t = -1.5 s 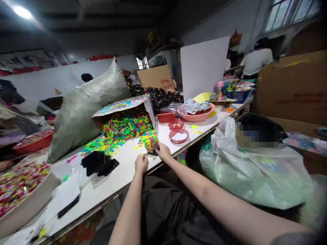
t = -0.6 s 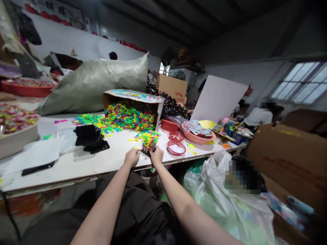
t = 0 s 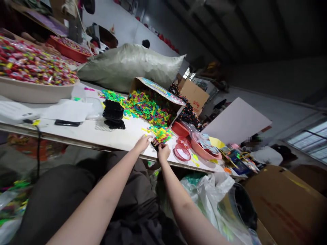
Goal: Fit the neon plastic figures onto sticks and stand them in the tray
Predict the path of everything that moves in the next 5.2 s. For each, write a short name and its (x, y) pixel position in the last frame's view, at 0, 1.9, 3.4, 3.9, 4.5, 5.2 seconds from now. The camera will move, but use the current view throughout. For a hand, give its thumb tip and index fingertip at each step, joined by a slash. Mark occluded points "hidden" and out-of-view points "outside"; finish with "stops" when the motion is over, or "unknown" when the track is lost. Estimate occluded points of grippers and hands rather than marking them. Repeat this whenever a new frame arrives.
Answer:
small candy-striped stick: hidden hidden (137, 129) (137, 132) (142, 134) (138, 136)
left hand: (148, 141)/(152, 137) (125, 129)/(126, 129) (132, 128)/(131, 127) (131, 127)/(131, 128) (132, 129)/(131, 127) (133, 131)/(130, 128)
right hand: (161, 143)/(161, 145) (141, 130)/(148, 128) (139, 131)/(140, 129) (140, 134)/(140, 131) (144, 137)/(142, 134) (139, 136)/(137, 136)

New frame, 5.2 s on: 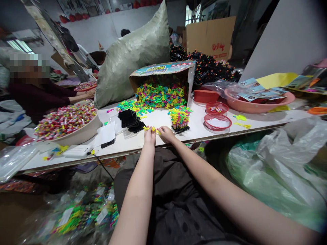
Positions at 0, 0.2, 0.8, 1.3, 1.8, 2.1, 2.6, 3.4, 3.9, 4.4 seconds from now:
yellow plastic figure: (152, 129) (152, 129) (151, 128) (152, 128) (152, 127) (152, 128) (153, 128) (153, 128) (153, 126) (174, 126)
small candy-striped stick: (158, 129) (158, 129) (158, 130) (159, 129) (159, 128) (160, 128) (159, 129) (159, 130) (160, 130) (176, 133)
right hand: (159, 129)/(158, 130) (159, 129)/(158, 130) (159, 129)/(158, 132) (159, 129)/(158, 129) (160, 128)/(159, 128) (160, 129)/(159, 127) (159, 129)/(158, 130) (159, 129)/(159, 132) (159, 131)/(158, 130) (175, 136)/(171, 134)

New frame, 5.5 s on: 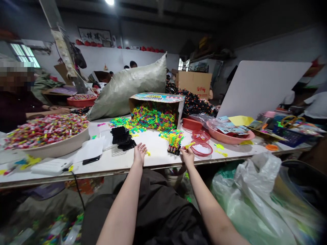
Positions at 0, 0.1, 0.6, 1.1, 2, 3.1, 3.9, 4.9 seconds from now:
black tray of figures on sticks: (174, 142) (174, 142) (174, 142) (174, 142) (174, 142) (170, 140) (172, 137) (166, 138)
yellow plastic figure: (191, 145) (191, 144) (195, 142) (188, 144) (177, 143) hidden hidden hidden
left hand: (138, 145)/(142, 144) (139, 145)/(142, 144) (139, 145)/(141, 144) (139, 146)/(142, 144) (140, 145)/(142, 144) (160, 150)/(159, 148) (163, 147)/(163, 148) (162, 147)/(161, 148)
right hand: (181, 148)/(183, 149) (180, 148)/(183, 148) (185, 149)/(187, 147) (180, 149)/(182, 148) (177, 150)/(178, 151) (164, 152)/(163, 149) (164, 152)/(163, 149) (165, 148)/(165, 147)

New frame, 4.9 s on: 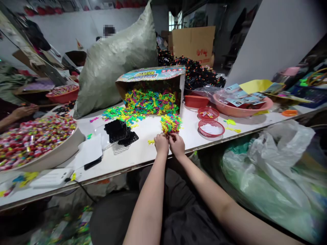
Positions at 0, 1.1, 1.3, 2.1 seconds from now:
right hand: (171, 137)/(171, 135) (187, 135)/(186, 135) (189, 137)/(188, 137) (190, 140)/(188, 139)

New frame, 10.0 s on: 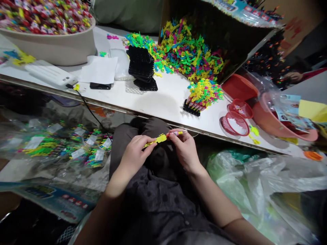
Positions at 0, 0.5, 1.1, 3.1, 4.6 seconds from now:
yellow plastic figure: (157, 140) (157, 139) (173, 168) (155, 150) (241, 120)
small candy-striped stick: (176, 133) (173, 132) (188, 147) (171, 147) (225, 124)
left hand: (155, 143)/(155, 143) (154, 143)/(155, 142) (180, 163)/(177, 174) (163, 136)/(165, 157) (199, 138)/(201, 124)
right hand: (171, 135)/(171, 132) (169, 135)/(169, 130) (184, 154)/(183, 146) (175, 151)/(173, 147) (220, 125)/(221, 127)

